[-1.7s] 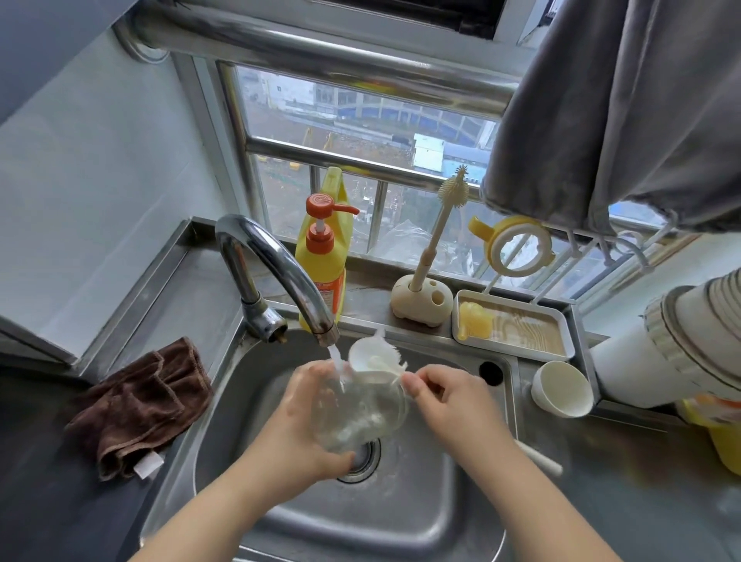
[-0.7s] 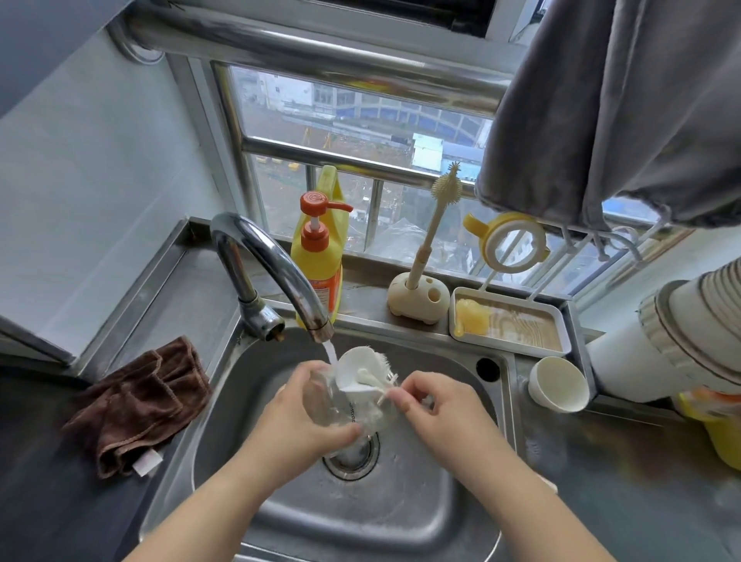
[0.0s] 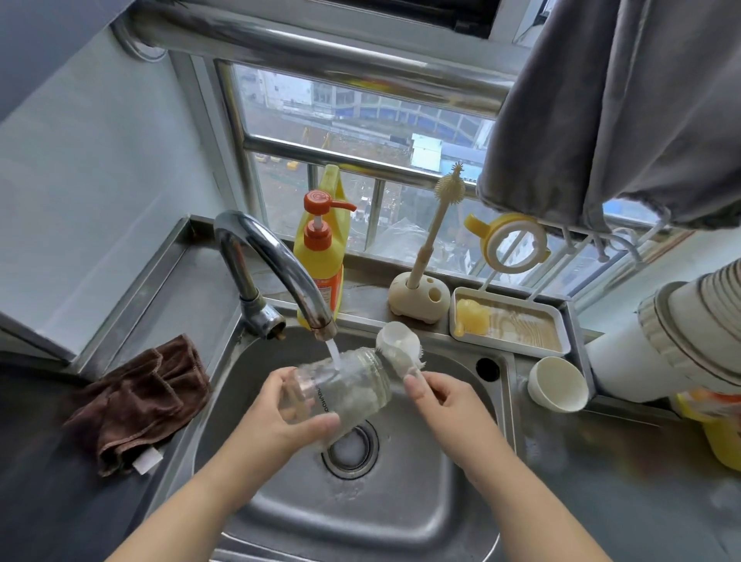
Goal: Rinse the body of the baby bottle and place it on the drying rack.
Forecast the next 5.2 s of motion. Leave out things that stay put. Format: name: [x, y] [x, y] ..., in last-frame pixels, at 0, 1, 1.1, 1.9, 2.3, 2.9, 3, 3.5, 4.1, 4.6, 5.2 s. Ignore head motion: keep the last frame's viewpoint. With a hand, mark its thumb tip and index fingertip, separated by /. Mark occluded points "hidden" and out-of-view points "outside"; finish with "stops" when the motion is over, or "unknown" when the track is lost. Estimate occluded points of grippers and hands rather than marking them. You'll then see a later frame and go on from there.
clear baby bottle body: [338, 394] [341, 402] [329, 401] [337, 406] [318, 410] [310, 401] [317, 402] [327, 391] [327, 407] [327, 396] [327, 382]
white long-handled bottle brush: [440, 406] [435, 372] [437, 355] [402, 347] [396, 336] [392, 342] [383, 368] [396, 374] [394, 380] [392, 359] [389, 347]
left hand: [343, 428]/[320, 372] [343, 458]/[343, 380] [335, 451]/[333, 373] [348, 458]/[340, 380] [334, 450]/[325, 390] [317, 448]/[310, 375] [318, 449]/[312, 366] [324, 441]/[306, 360] [338, 445]/[327, 377] [339, 446]/[324, 370] [341, 417]/[314, 347]
right hand: [403, 378]/[397, 394] [383, 378]/[391, 370] [395, 359]/[411, 351] [370, 353]/[397, 338] [363, 351]/[393, 350] [353, 342]/[380, 342] [340, 364]/[370, 353] [350, 363]/[384, 368] [347, 381]/[384, 379] [357, 358]/[387, 350] [333, 351]/[370, 345]

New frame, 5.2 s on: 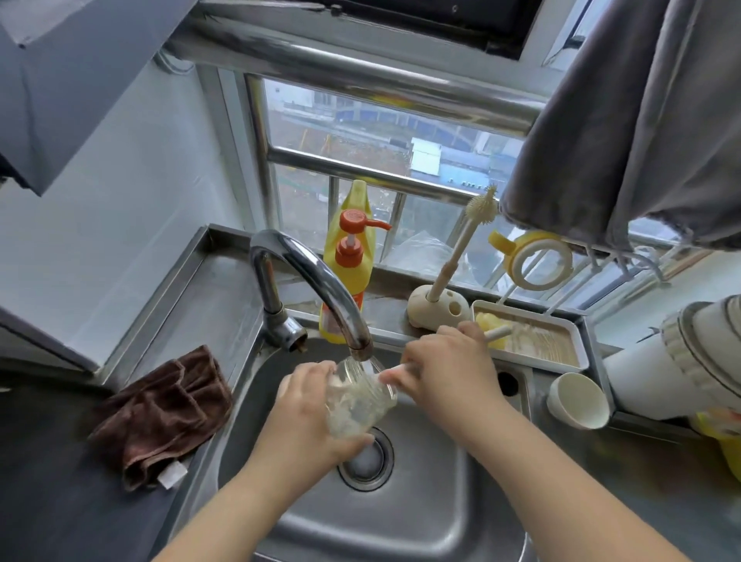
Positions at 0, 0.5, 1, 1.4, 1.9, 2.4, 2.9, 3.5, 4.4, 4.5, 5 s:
clear baby bottle body: [358, 400] [347, 419] [353, 421] [352, 413] [360, 426] [354, 435] [336, 418] [371, 412] [361, 448] [355, 457] [356, 432]
white long-handled bottle brush: [419, 365] [411, 388] [423, 376] [437, 389] [431, 395] [432, 421] [469, 410] [516, 446] [439, 417] [422, 414] [422, 389]
left hand: [375, 437]/[342, 364] [353, 455]/[340, 383] [359, 467]/[346, 387] [360, 465]/[348, 378] [360, 442]/[347, 378] [349, 474]/[342, 403] [351, 462]/[322, 373] [397, 451]/[356, 351] [365, 505]/[335, 421] [358, 510]/[343, 425] [369, 472]/[350, 404]
right hand: [365, 369]/[399, 363] [380, 393]/[413, 395] [388, 392]/[427, 385] [401, 381]/[433, 381] [391, 383]/[419, 393] [410, 408]/[434, 430] [441, 393]/[459, 408] [489, 419]/[505, 435] [412, 403]/[431, 415] [398, 413]/[425, 425] [396, 394]/[427, 395]

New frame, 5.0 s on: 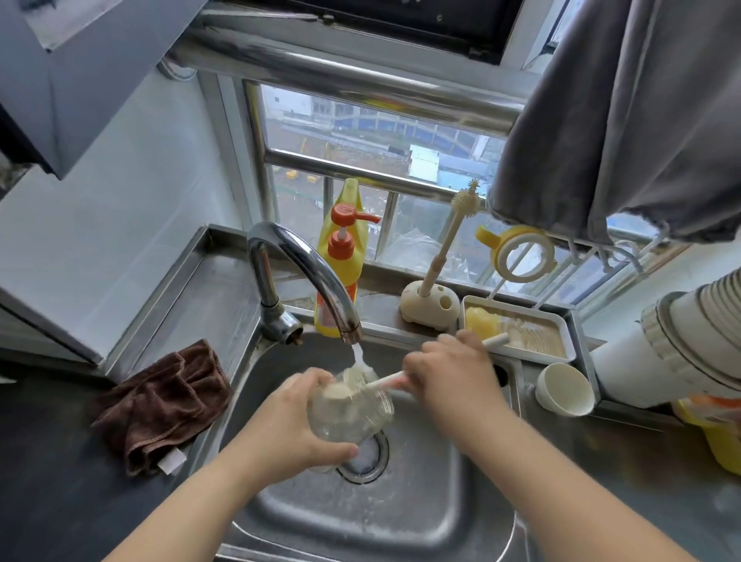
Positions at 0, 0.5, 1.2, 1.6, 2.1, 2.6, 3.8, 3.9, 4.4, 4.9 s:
clear baby bottle body: [347, 413] [350, 397] [341, 402] [355, 389] [352, 401] [351, 393] [342, 408] [342, 410] [346, 397] [345, 413]
white long-handled bottle brush: [411, 373] [413, 377] [418, 385] [423, 369] [417, 393] [424, 374] [418, 390] [439, 374] [403, 373] [417, 375]
left hand: [360, 450]/[342, 387] [362, 438]/[339, 363] [349, 441]/[335, 362] [357, 440]/[349, 356] [362, 437]/[344, 378] [355, 430]/[336, 350] [353, 459]/[337, 385] [348, 456]/[331, 377] [355, 445]/[337, 373] [351, 428]/[354, 389]
right hand: [386, 378]/[416, 379] [370, 373]/[398, 374] [391, 373]/[410, 374] [393, 361]/[417, 365] [393, 379]/[419, 397] [399, 363]/[422, 365] [391, 379]/[409, 377] [405, 361]/[424, 360] [386, 409]/[411, 394] [395, 383]/[416, 388]

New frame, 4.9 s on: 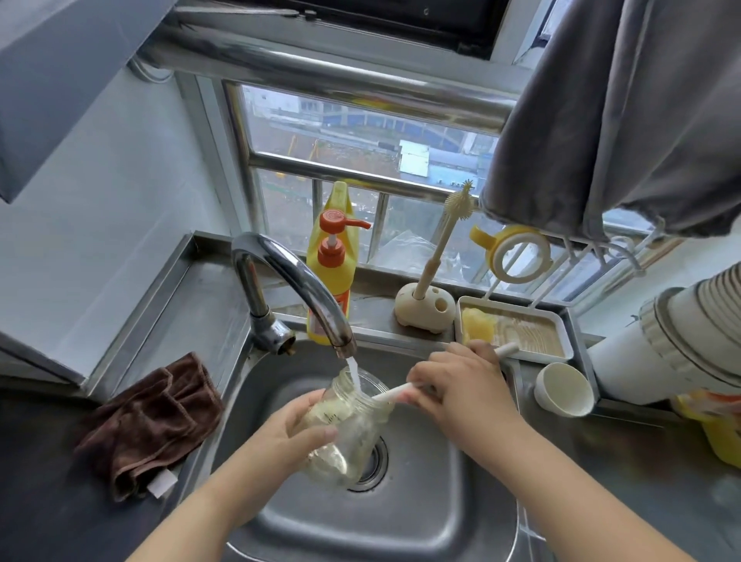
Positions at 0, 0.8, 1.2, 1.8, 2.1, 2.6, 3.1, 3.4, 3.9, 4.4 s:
clear baby bottle body: [342, 429] [347, 408] [340, 430] [345, 422] [339, 419] [339, 416] [376, 406] [362, 393] [357, 456] [509, 386]
white long-handled bottle brush: [415, 386] [417, 385] [406, 412] [433, 401] [411, 420] [475, 422] [527, 472] [530, 479] [502, 465] [629, 454]
left hand: [348, 446]/[349, 402] [361, 458]/[331, 378] [347, 475]/[336, 389] [353, 469]/[332, 395] [348, 462]/[327, 380] [356, 449]/[321, 366] [408, 447]/[358, 350] [390, 435]/[350, 348] [376, 502]/[352, 397] [537, 416]/[511, 339]
right hand: [392, 395]/[414, 399] [377, 381]/[400, 379] [379, 410]/[402, 419] [399, 388]/[421, 392] [392, 406]/[410, 426] [450, 400]/[463, 412] [519, 448]/[516, 459] [526, 455]/[520, 466] [502, 447]/[494, 455] [647, 473]/[624, 461]

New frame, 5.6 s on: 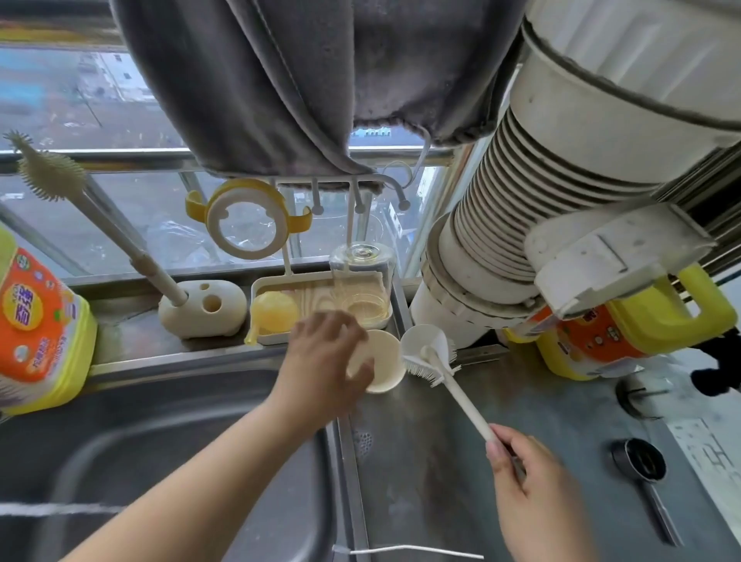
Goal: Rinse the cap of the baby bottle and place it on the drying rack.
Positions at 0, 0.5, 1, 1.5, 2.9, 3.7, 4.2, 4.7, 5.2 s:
white long-handled bottle brush: [477, 417] [399, 441] [97, 517] [93, 506] [116, 487] [69, 505] [88, 503] [115, 501] [109, 493]
white baby bottle cap: [374, 360] [290, 389] outside outside outside outside outside outside outside
left hand: [370, 356]/[359, 337] [254, 452]/[267, 450] outside outside outside outside outside outside outside
right hand: [487, 441]/[476, 427] [409, 464]/[395, 456] [122, 526]/[70, 556] [69, 511]/[88, 518] [104, 488]/[94, 503] [87, 486]/[19, 548] [88, 492]/[61, 532] [104, 499]/[94, 518] [101, 491]/[89, 511]

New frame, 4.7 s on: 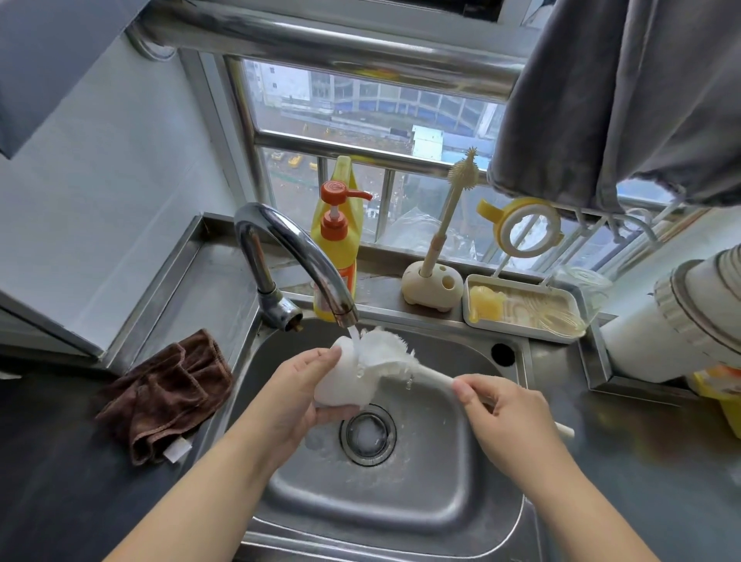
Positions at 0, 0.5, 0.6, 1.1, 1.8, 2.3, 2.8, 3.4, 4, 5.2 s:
white long-handled bottle brush: [459, 386] [458, 379] [455, 381] [466, 387] [472, 390] [415, 379] [401, 381] [453, 361] [453, 334] [451, 372]
white baby bottle cap: [346, 374] [360, 380] [354, 380] [353, 375] [356, 382] [367, 388] [359, 380] [357, 369] [350, 390] [352, 382]
left hand: [345, 354]/[357, 362] [350, 357]/[361, 366] [350, 362]/[364, 364] [344, 359]/[355, 361] [351, 361]/[367, 357] [351, 422]/[360, 424] [384, 422]/[362, 352] [367, 407]/[370, 343] [357, 415]/[368, 363] [358, 414]/[366, 363]
right hand: [454, 382]/[441, 393] [454, 376]/[442, 386] [453, 377]/[442, 388] [460, 384]/[448, 396] [469, 385]/[455, 391] [387, 376]/[402, 404] [386, 390]/[376, 404] [427, 356]/[442, 362] [452, 352]/[446, 351] [429, 371]/[428, 369]

